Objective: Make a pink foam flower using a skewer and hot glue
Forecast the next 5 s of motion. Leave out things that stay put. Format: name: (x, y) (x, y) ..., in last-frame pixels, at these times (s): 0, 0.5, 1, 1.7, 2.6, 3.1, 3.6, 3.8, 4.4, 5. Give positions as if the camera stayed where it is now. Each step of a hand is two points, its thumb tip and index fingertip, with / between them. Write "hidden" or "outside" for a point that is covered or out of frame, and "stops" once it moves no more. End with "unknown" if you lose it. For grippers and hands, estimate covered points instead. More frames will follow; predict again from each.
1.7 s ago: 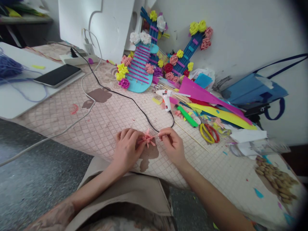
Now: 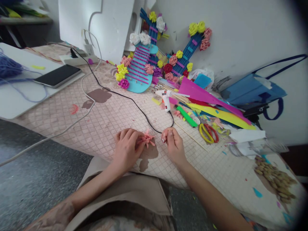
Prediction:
left hand: (144, 141)/(144, 138) (144, 141)/(143, 138) (143, 141)/(143, 138) (143, 141)/(143, 139) (161, 141)/(158, 142) (155, 133)/(156, 138) (159, 137)/(158, 144) (156, 134)/(154, 142) (158, 138)/(161, 140) (159, 138)/(162, 139)
right hand: (170, 132)/(164, 138) (168, 131)/(162, 138) (154, 145)/(147, 143) (157, 142)/(150, 141) (159, 138)/(160, 138) (161, 137)/(158, 138) (159, 140)/(157, 143) stops

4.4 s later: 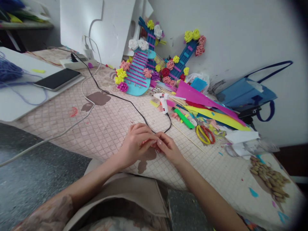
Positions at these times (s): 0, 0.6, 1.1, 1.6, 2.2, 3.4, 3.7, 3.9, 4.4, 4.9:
left hand: (156, 139)/(159, 141) (156, 139)/(160, 140) (158, 141)/(163, 143) (157, 142)/(162, 144) (158, 144)/(162, 145) (161, 146)/(162, 148) (161, 146)/(162, 148) (161, 145)/(162, 149) (162, 146)/(163, 148) (159, 144)/(162, 145)
right hand: (157, 141)/(153, 143) (158, 140)/(154, 145) (159, 141)/(156, 155) (159, 144)/(159, 157) (159, 145)/(160, 159) (161, 147)/(163, 160) (161, 147)/(162, 159) (160, 148)/(162, 160) (161, 147)/(162, 160) (160, 143)/(160, 158)

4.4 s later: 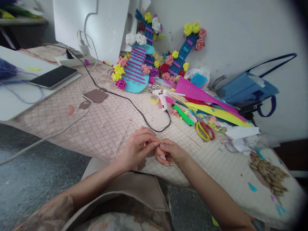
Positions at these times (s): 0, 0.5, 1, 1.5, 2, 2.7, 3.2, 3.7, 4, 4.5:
wooden skewer: (187, 134) (187, 134) (187, 134) (188, 133) (166, 144) (162, 144) (162, 145) stops
left hand: (160, 143)/(161, 146) (158, 141)/(161, 142) (135, 119)/(131, 127) (131, 130)/(130, 133) (139, 143)/(139, 139) (143, 146)/(142, 140) (142, 146)/(142, 141) (142, 145)/(143, 145) (143, 146)/(144, 147) (142, 145)/(143, 148)
right hand: (159, 144)/(161, 157) (159, 140)/(159, 155) (178, 127)/(179, 126) (184, 128)/(183, 128) (158, 146)/(155, 145) (153, 145)/(151, 145) stops

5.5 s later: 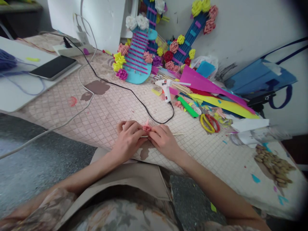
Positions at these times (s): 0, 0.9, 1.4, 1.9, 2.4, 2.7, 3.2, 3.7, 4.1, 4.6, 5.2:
wooden skewer: (161, 135) (161, 136) (163, 137) (163, 137) (166, 138) (167, 137) (170, 142) (194, 135) (192, 120) (185, 120) (185, 120)
white hot glue gun: (165, 87) (165, 87) (165, 87) (165, 87) (165, 87) (165, 87) (165, 87) (165, 87) (165, 87) (164, 85) (185, 116)
right hand: (149, 137)/(148, 138) (149, 138)/(148, 137) (149, 138)/(148, 138) (149, 138)/(149, 139) (150, 138)/(148, 139) (149, 138)/(148, 139) (162, 141)/(162, 141) (191, 136)/(191, 136) (188, 117)/(188, 117) (162, 94)/(164, 93) (180, 127)/(181, 125)

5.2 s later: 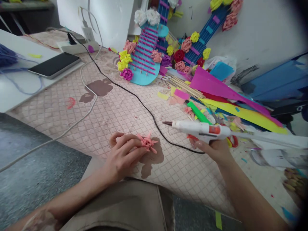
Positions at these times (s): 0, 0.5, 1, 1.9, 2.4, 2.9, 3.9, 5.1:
white hot glue gun: (202, 131) (180, 149) (177, 148) (177, 148) (178, 148) (179, 149) (194, 113) (171, 91)
left hand: (144, 151)/(148, 151) (145, 151)/(148, 149) (147, 150)/(148, 150) (147, 149)/(146, 149) (147, 144)/(143, 144) (145, 144)/(144, 138) (143, 142)/(143, 135) (141, 143)/(144, 133)
right hand: (193, 142)/(192, 139) (181, 158)/(185, 158) (178, 157)/(186, 158) (179, 157)/(187, 157) (179, 156)/(187, 157) (179, 156)/(186, 157) (189, 121)/(190, 128) (172, 101)/(172, 100)

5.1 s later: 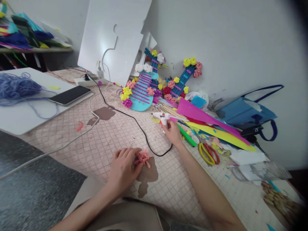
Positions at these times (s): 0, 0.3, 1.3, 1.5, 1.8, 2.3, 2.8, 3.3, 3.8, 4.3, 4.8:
right hand: (164, 125)/(164, 123) (165, 123)/(165, 121) (167, 125)/(166, 124) (168, 128)/(168, 124) (169, 128)/(168, 124) (167, 129)/(167, 124) (168, 128)/(168, 123) stops

